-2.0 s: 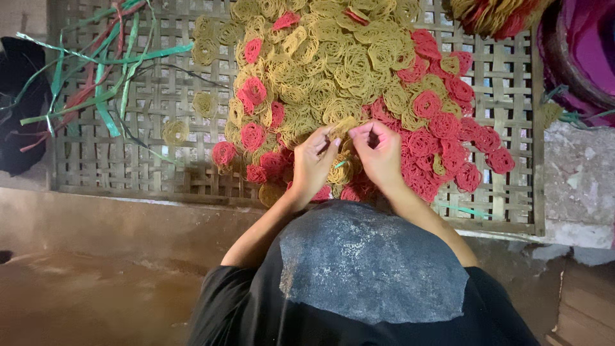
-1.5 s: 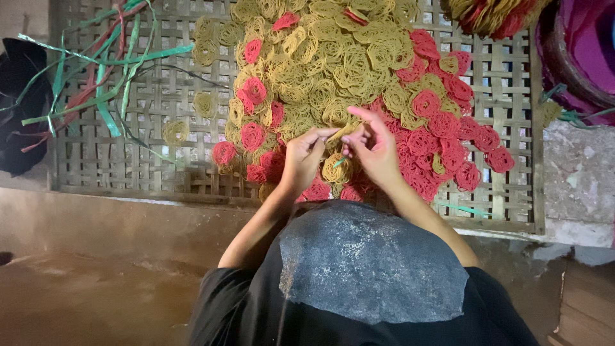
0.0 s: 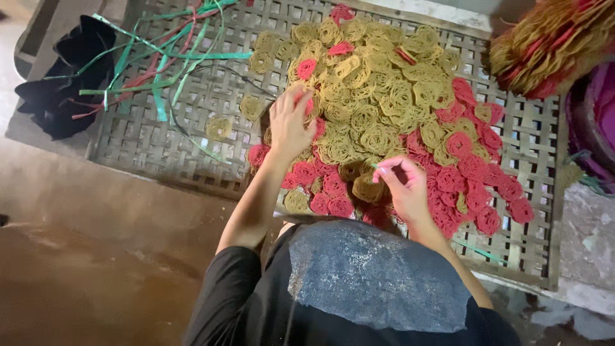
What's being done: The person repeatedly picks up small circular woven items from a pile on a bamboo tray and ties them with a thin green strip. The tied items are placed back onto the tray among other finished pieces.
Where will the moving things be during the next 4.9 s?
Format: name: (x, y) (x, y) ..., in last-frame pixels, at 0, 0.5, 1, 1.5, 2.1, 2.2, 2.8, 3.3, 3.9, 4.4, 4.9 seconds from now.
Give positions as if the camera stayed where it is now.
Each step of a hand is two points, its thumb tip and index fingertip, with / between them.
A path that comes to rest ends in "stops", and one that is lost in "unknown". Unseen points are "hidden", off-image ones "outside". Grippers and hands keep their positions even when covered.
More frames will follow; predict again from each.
green strip with stack of woven discs: (368, 187) (375, 174) (380, 174) (374, 180) (375, 182) (375, 182) (378, 178) (377, 176) (365, 179) (369, 180) (370, 180)
red woven disc: (302, 104) (302, 104) (302, 104) (321, 107) (354, 139) (355, 139) (362, 149) (370, 180) hidden hidden hidden
red woven disc: (290, 144) (290, 144) (290, 144) (290, 144) (290, 144) (290, 144) (290, 144) (305, 145) (325, 147) (342, 148) (344, 148)
left hand: (317, 119)/(312, 85) (367, 109)/(369, 89) (348, 103)/(352, 89) (327, 100)/(337, 93) (363, 137)/(369, 120) (363, 141)/(367, 124) (365, 146)/(371, 137) (335, 130)/(333, 109) (325, 132)/(333, 120) (343, 141)/(351, 126) (348, 140)/(355, 125)
right hand: (381, 170)/(380, 169) (393, 154)/(391, 154) (391, 146)/(389, 145) (376, 150)/(375, 150) (374, 143)/(375, 142) (375, 143)/(376, 143) (376, 149)/(378, 143) (384, 155)/(376, 157) (353, 156)/(353, 165) (359, 152)/(356, 157) (360, 149)/(358, 155)

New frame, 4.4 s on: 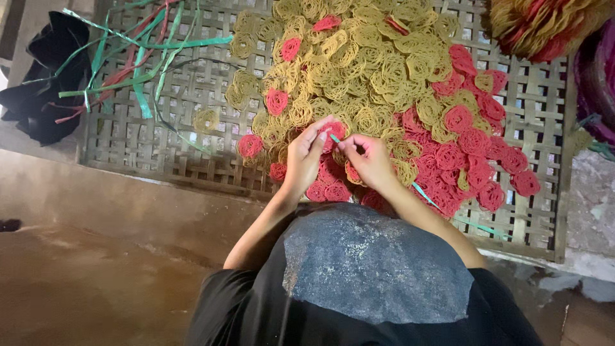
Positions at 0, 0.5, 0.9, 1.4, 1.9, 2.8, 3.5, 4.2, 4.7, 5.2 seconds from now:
red woven disc: (331, 135) (334, 133) (344, 138) (357, 163) hidden hidden hidden hidden hidden hidden
red woven disc: (250, 146) (250, 146) (250, 146) (250, 146) (251, 134) (344, 146) (352, 169) hidden hidden hidden
yellow woven disc: hidden hidden hidden hidden hidden hidden hidden (329, 128) (350, 132) (352, 144)
left hand: (324, 134)/(331, 117) (328, 133)/(334, 117) (331, 138)/(343, 122) (345, 143)/(350, 131) (250, 136)/(250, 124) (329, 155)/(343, 137) (345, 141)/(353, 132) (326, 125)/(333, 111) (341, 147)/(344, 126) (344, 149)/(354, 134)
right hand: (342, 144)/(339, 149) (343, 141)/(341, 146) (344, 143)/(339, 145) (363, 147)/(357, 145) (354, 152)/(350, 153) (347, 145)/(346, 151) (353, 153)/(351, 151) (357, 150)/(355, 154) (357, 145)/(352, 147) (355, 149)/(355, 152)

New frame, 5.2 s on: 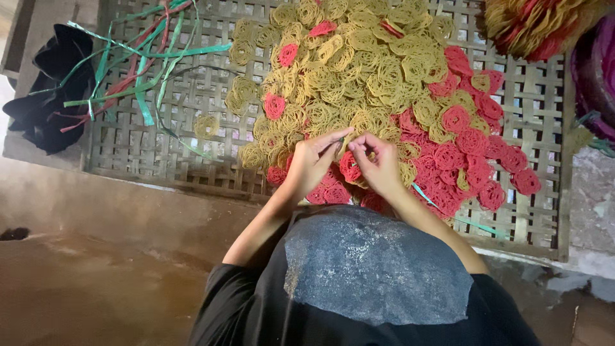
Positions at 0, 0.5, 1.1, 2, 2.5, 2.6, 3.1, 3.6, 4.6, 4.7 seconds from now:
yellow woven disc: (348, 140) (353, 165) hidden hidden hidden hidden hidden hidden hidden hidden
yellow woven disc: hidden hidden hidden (347, 128) (344, 149) (346, 161) hidden hidden hidden hidden
yellow woven disc: hidden hidden hidden hidden hidden hidden hidden (329, 124) (349, 140) (352, 143)
left hand: (339, 145)/(349, 130) (339, 140)/(348, 135) (325, 128)/(330, 113) (337, 137)/(342, 125) (342, 139)/(345, 132) (342, 138)/(345, 132) (333, 142)/(342, 119) (321, 117)/(326, 112) (342, 141)/(348, 132) (344, 141)/(349, 132)
right hand: (351, 146)/(351, 149) (367, 139)/(363, 126) (367, 143)/(359, 146) (353, 142)/(353, 146) (358, 146)/(351, 143) (368, 139)/(361, 131) (368, 147)/(366, 142) (360, 147)/(355, 147) (352, 145)/(349, 145) (356, 146)/(352, 141)

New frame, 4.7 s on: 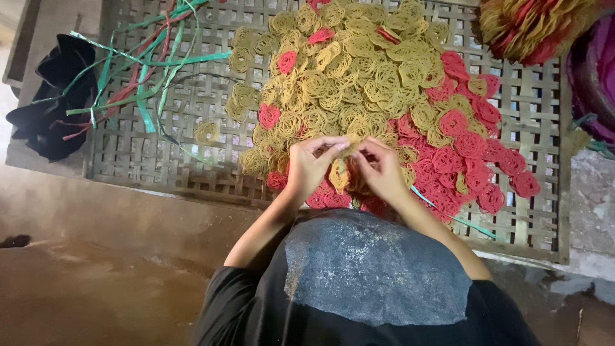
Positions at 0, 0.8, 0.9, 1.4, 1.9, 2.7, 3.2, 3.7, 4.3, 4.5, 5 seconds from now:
green strip with stack of woven discs: (341, 174) (355, 171) (352, 171) (347, 170) (349, 171) (347, 171) (350, 168) (345, 169) (343, 173) (338, 171) (353, 164)
yellow woven disc: hidden (363, 130) (350, 125) (343, 131) (343, 133) (352, 148) hidden hidden hidden hidden hidden
yellow woven disc: hidden hidden hidden hidden hidden hidden hidden (318, 128) (344, 140) (336, 160) hidden
left hand: (342, 147)/(347, 138) (358, 132)/(350, 122) (350, 128)/(345, 120) (339, 140)/(339, 124) (336, 140)/(334, 124) (341, 142)/(348, 138) (324, 141)/(339, 121) (314, 125)/(326, 114) (330, 146)/(342, 132) (334, 145)/(342, 138) (324, 114)/(324, 90)
right hand: (355, 152)/(351, 146) (377, 150)/(374, 146) (367, 149)/(363, 149) (355, 144)/(354, 147) (359, 147)/(358, 149) (354, 148)/(354, 147) (353, 149)/(350, 149) (349, 151)/(346, 152) (346, 149)/(344, 155) (349, 152)/(345, 151) (361, 147)/(355, 142)

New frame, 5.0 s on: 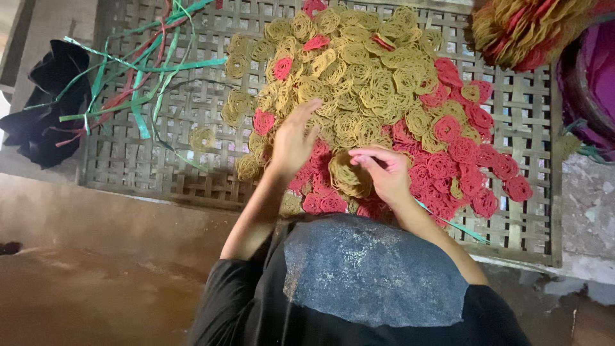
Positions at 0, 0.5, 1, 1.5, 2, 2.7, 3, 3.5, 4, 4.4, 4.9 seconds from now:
yellow woven disc: hidden (314, 122) (314, 125) (304, 126) (304, 114) (317, 123) (323, 130) (325, 134) (325, 136) (334, 147) (340, 157)
left hand: (321, 126)/(321, 102) (309, 120)/(318, 108) (304, 129)/(310, 116) (299, 119)/(307, 115) (300, 115)/(297, 108) (308, 125)/(304, 114) (317, 138)/(316, 122) (319, 142)/(320, 126) (321, 145)/(324, 128) (332, 156)/(332, 141) (336, 152)/(335, 148)
right hand: (357, 158)/(352, 153) (346, 154)/(341, 155) (341, 151)/(340, 154) (339, 153)/(340, 158) (338, 146)/(339, 150) (337, 146)/(337, 149) (339, 145)/(339, 148) (342, 148)/(343, 151) (342, 148)/(344, 153) (340, 149)/(341, 150) (343, 160)/(345, 158)

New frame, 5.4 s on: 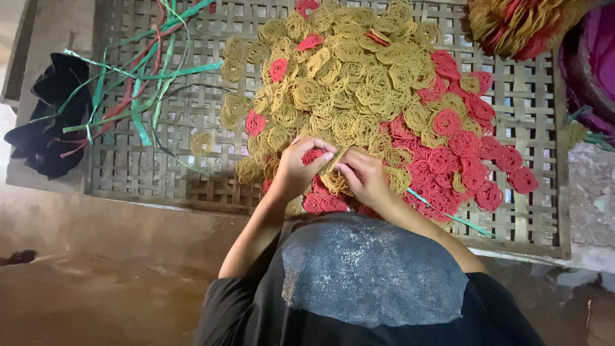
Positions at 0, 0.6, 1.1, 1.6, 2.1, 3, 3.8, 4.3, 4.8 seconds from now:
yellow woven disc: hidden hidden hidden (329, 119) (335, 133) (334, 164) hidden hidden hidden
red woven disc: (312, 157) (312, 157) (312, 157) (312, 157) (312, 157) (312, 157) (312, 157) (303, 137) (312, 142)
left hand: (329, 154)/(333, 149) (343, 150)/(343, 149) (329, 132)/(352, 115) (319, 120)/(322, 119) (322, 137)/(320, 128) (342, 153)/(345, 147) (308, 169)/(319, 141) (300, 142)/(301, 127) (308, 148)/(306, 139)
right hand: (336, 165)/(337, 163) (346, 158)/(347, 145) (359, 158)/(353, 156) (348, 149)/(345, 153) (341, 146)/(340, 148) (344, 158)/(341, 154) (357, 154)/(355, 153) (327, 158)/(324, 162) (328, 153)/(325, 157)

